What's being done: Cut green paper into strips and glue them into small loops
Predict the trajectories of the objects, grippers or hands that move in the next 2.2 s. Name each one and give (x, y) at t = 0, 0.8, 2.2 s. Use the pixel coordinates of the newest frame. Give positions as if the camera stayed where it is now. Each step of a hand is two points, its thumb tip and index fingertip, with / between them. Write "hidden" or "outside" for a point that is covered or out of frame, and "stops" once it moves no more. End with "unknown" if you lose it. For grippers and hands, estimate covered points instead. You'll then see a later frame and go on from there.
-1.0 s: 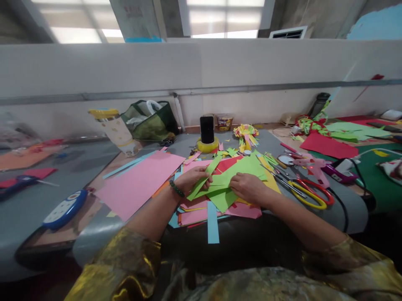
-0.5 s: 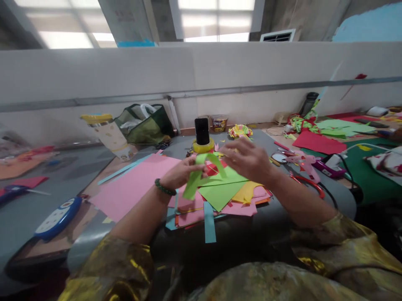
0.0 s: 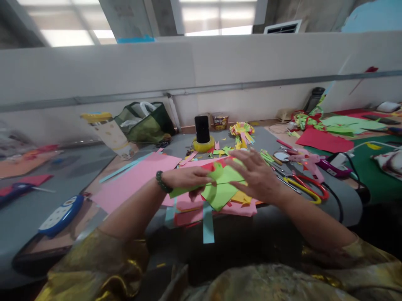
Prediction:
long green paper strip: (196, 184) (179, 166) (200, 158)
green paper strip with jagged end: (230, 175) (223, 174) (231, 147)
green paper sheet: (223, 191) (223, 191) (228, 178)
left hand: (217, 179)/(212, 183) (192, 156)/(191, 158) (203, 167)/(208, 161)
right hand: (231, 175)/(223, 162) (236, 175)/(233, 178) (230, 195)/(229, 193)

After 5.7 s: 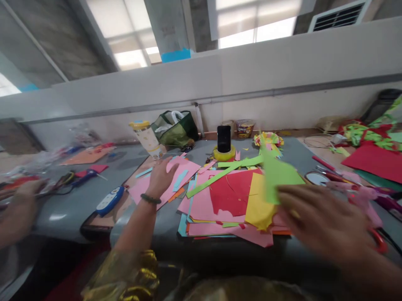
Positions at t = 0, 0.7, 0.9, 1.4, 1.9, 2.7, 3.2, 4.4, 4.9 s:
green paper sheet: hidden (237, 204) (232, 202) (234, 202) (235, 202) (238, 195) (237, 193) (229, 191) (224, 190)
left hand: (179, 168)/(175, 161) (212, 215)/(213, 221) (205, 212)/(205, 220) (204, 196)/(205, 203) (206, 196)/(205, 202) (203, 191)/(198, 188) (200, 187)/(194, 179) (196, 185)/(189, 183) (195, 186)/(187, 184)

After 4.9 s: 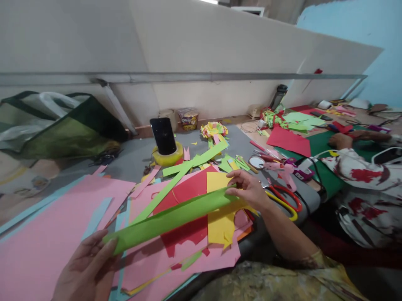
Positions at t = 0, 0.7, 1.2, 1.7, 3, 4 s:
green paper sheet: (176, 217) (188, 214) (189, 213) (189, 218) (195, 214) (190, 219)
left hand: (124, 233)/(107, 234) (122, 240)/(107, 235) (119, 241)/(107, 234) (129, 243)/(121, 230) (191, 258)/(200, 226) outside/(178, 242)
right hand: (225, 192)/(227, 179) (224, 190)/(230, 178) (225, 191)/(229, 179) (221, 190)/(225, 183) (213, 211)/(204, 210) (235, 206)/(225, 210)

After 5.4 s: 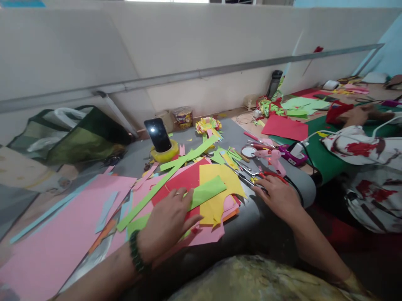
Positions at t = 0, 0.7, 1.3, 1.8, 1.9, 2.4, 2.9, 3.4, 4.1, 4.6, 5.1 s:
green paper sheet: (192, 199) (174, 207) (172, 207) (171, 209) (170, 208) (171, 208) (188, 203) (190, 202) (198, 197) stops
slim metal craft knife: (247, 181) (239, 184) (242, 199) (241, 203) (236, 202) (233, 206) (232, 199) (224, 205) (227, 199) (222, 202) (214, 209)
left hand: (199, 213)/(192, 193) (203, 202)/(200, 193) (210, 201)/(218, 188) (211, 201)/(218, 187) (211, 200)/(218, 187) (212, 199)/(218, 187) (203, 208)/(206, 190) (197, 209)/(204, 194) (204, 206)/(206, 187) (195, 213)/(200, 196) (203, 228)/(200, 196)
right hand: (255, 186)/(255, 186) (255, 189)/(255, 191) (250, 200)/(250, 203) (249, 203)/(251, 207) (247, 203)/(248, 207) (240, 204)/(242, 210) (241, 199)/(243, 203) (235, 203)/(238, 208) (233, 198)/(235, 201) (233, 201)/(235, 205) (222, 207)/(224, 211)

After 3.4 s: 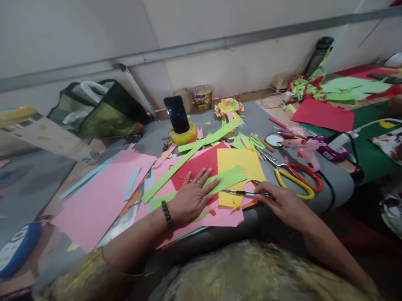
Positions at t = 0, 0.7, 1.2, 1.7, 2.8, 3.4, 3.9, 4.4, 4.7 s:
green paper sheet: (207, 186) (215, 182) (212, 184) (214, 183) (212, 180) (214, 181) (208, 180) (211, 177) (205, 180)
slim metal craft knife: (245, 193) (248, 188) (242, 190) (233, 195) (229, 193) (209, 205) (252, 176) (264, 174) (270, 173)
left hand: (215, 194)/(221, 180) (222, 191)/(224, 173) (212, 197)/(217, 181) (220, 212)/(217, 181) (204, 198)/(209, 180) (203, 195)/(209, 179) (203, 203)/(204, 181) (196, 198)/(196, 200) (196, 197)/(195, 196)
right hand: (257, 193)/(258, 198) (254, 188)/(255, 191) (254, 190)/(255, 194) (242, 195)/(243, 199) (240, 191)/(242, 195) (220, 203)/(218, 203) (269, 184)/(267, 186) (252, 170)/(250, 166) (219, 182)/(214, 180)

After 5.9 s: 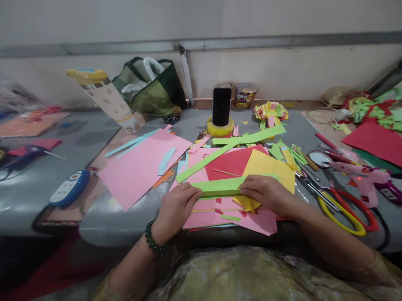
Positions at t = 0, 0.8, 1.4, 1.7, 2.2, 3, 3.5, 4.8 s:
green paper sheet: (225, 186) (215, 186) (218, 187) (219, 187) (217, 188) (217, 186) (220, 183) (230, 185)
left hand: (199, 192)/(201, 197) (187, 192)/(187, 188) (189, 189)/(186, 196) (189, 184)/(180, 180) (184, 184)/(180, 187) (173, 181)/(170, 186) (176, 181)/(169, 187) (192, 188)/(196, 183)
right hand: (240, 189)/(238, 195) (246, 186)/(247, 191) (247, 186)/(251, 192) (248, 187)/(252, 193) (250, 188)/(247, 190) (262, 188)/(260, 189) (277, 176)/(270, 182) (266, 177)/(277, 185)

